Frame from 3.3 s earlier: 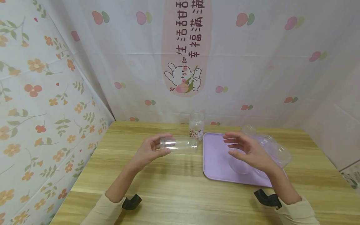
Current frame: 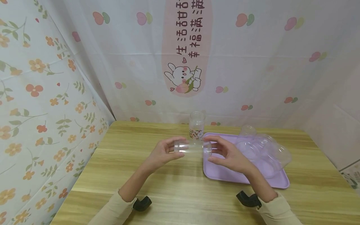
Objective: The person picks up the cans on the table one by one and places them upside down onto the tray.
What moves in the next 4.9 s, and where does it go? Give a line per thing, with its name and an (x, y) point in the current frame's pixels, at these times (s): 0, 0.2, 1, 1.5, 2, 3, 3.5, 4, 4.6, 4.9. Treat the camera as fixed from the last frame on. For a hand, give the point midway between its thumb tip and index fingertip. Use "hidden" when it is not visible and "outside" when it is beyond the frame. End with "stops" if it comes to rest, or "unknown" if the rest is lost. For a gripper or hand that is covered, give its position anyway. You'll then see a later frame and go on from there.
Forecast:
slim clear plastic can: (192, 148) (194, 148) (197, 147) (205, 145) (215, 142) (224, 143) (228, 140) stops
left hand: (187, 148) (188, 148) (189, 148) (187, 146) (184, 129) (187, 111) (194, 110) (203, 114) (208, 120) (209, 122)
right hand: (208, 150) (207, 150) (210, 148) (218, 145) (226, 141) (231, 136) (230, 136) (230, 138) stops

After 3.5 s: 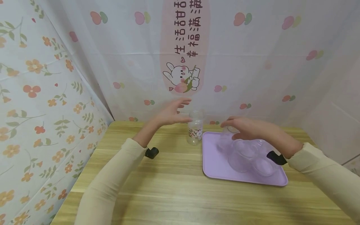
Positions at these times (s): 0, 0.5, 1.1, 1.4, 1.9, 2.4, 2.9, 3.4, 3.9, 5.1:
clear plastic can with floral label: (195, 128) (195, 128) (195, 128) (196, 128) (195, 128) (193, 128) (190, 129) (184, 131) (179, 133) (173, 136)
left hand: (193, 110) (202, 114) (207, 119) (207, 121) (206, 122) (202, 121) (194, 122) (184, 125) (177, 128) (164, 131)
right hand: (229, 135) (229, 137) (230, 139) (228, 139) (226, 137) (226, 134) (233, 132) (243, 130) (251, 131) (256, 134)

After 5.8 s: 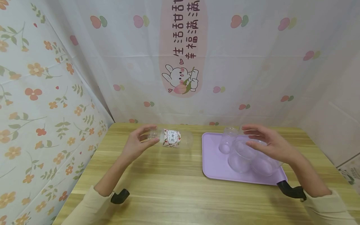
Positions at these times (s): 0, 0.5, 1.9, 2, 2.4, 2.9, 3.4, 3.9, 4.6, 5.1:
clear plastic can with floral label: (170, 138) (171, 138) (176, 141) (176, 141) (175, 141) (175, 141) (177, 141) (180, 142) (185, 142) (190, 141)
left hand: (159, 134) (159, 134) (162, 138) (162, 138) (161, 138) (160, 138) (163, 138) (165, 138) (169, 138) (174, 138)
right hand: (248, 137) (243, 138) (231, 142) (230, 142) (228, 141) (227, 141) (223, 142) (217, 142) (213, 140) (211, 140)

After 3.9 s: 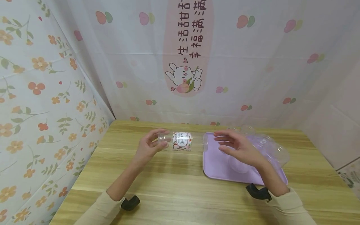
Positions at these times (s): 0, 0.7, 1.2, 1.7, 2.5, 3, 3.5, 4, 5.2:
clear plastic can with floral label: (183, 141) (187, 141) (192, 141) (193, 142) (200, 143) (208, 140) (214, 140) (221, 141) (223, 147)
left hand: (168, 137) (172, 137) (176, 137) (177, 138) (175, 142) (168, 145) (165, 146) (164, 148) (159, 150)
right hand: (219, 142) (215, 140) (214, 140) (212, 142) (220, 142) (227, 139) (233, 137) (237, 135) (225, 140)

